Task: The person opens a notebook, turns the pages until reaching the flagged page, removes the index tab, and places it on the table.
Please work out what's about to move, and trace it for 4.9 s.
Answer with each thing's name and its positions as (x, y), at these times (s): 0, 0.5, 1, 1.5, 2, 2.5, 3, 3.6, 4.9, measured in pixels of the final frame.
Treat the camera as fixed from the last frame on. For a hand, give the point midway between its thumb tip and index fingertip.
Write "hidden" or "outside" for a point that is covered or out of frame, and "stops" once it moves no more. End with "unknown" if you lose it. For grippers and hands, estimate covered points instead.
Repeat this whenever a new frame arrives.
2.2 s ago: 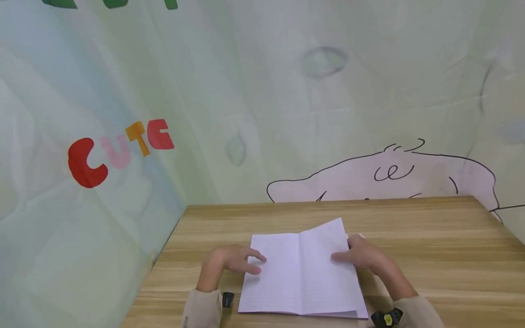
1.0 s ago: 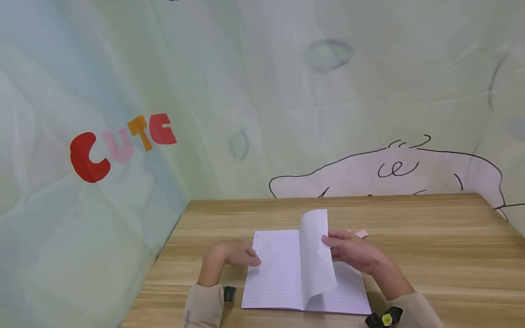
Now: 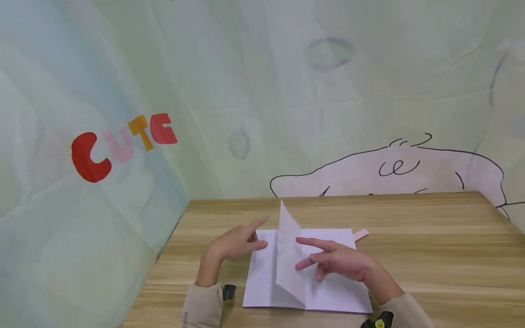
left hand: (259, 230) (259, 218) (262, 235) (261, 244) (258, 251) (253, 252) (251, 256) stops
right hand: (293, 247) (290, 267) (303, 270) (314, 261) (330, 249) (334, 249) (333, 250) (333, 252) (344, 257)

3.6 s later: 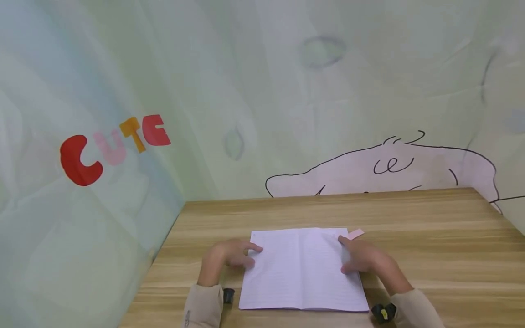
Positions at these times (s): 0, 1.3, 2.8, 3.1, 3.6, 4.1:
left hand: (248, 256) (250, 260) (248, 256) (249, 257) (258, 247) (273, 238)
right hand: (329, 251) (340, 256) (318, 244) (308, 248) (295, 254) (288, 257)

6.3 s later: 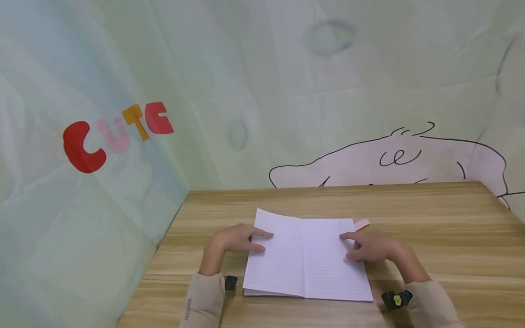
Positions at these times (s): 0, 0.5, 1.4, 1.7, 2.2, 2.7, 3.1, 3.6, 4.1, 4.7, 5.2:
right hand: (332, 246) (336, 243) (334, 247) (333, 250) (334, 247) (335, 242) (335, 242) (337, 241) (335, 240) (338, 227) (335, 240)

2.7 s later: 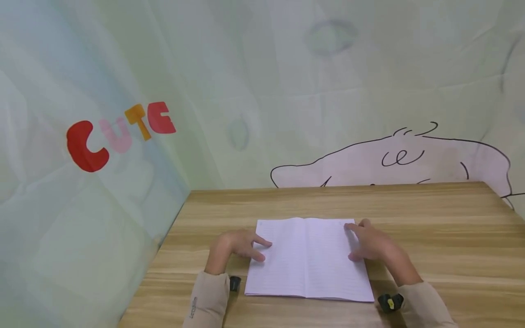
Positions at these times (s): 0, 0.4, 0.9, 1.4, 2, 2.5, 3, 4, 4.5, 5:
left hand: (259, 251) (259, 251) (261, 250) (261, 250) (258, 251) (259, 251) (259, 250) (257, 249) (264, 227) (277, 227)
right hand: (336, 242) (337, 243) (339, 241) (337, 241) (339, 227) (336, 240) (328, 231) (301, 233) (296, 235) (286, 246)

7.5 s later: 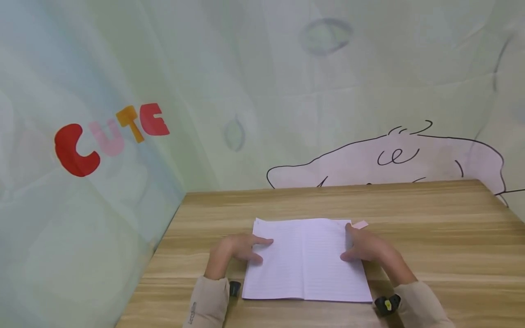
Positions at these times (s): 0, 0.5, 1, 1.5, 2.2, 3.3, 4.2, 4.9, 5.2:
left hand: (257, 250) (257, 250) (256, 249) (255, 249) (255, 250) (255, 251) (257, 248) (261, 211) (264, 223)
right hand: (333, 240) (333, 240) (332, 237) (336, 231) (333, 238) (314, 231) (299, 237) (287, 259) (288, 267)

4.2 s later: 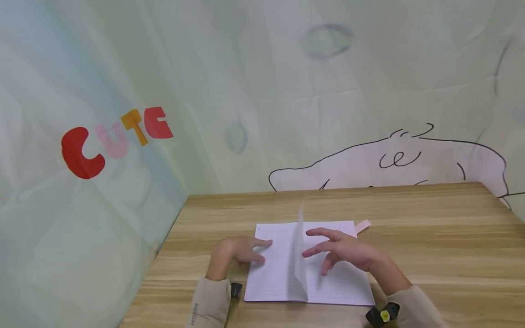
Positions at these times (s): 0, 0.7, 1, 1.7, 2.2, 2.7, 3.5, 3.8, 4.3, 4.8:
left hand: (259, 250) (263, 213) (266, 225) (262, 245) (259, 248) (258, 252) (258, 256) stops
right hand: (301, 239) (289, 261) (290, 269) (295, 262) (311, 248) (335, 240) (336, 252) (335, 252) (336, 250) (337, 244)

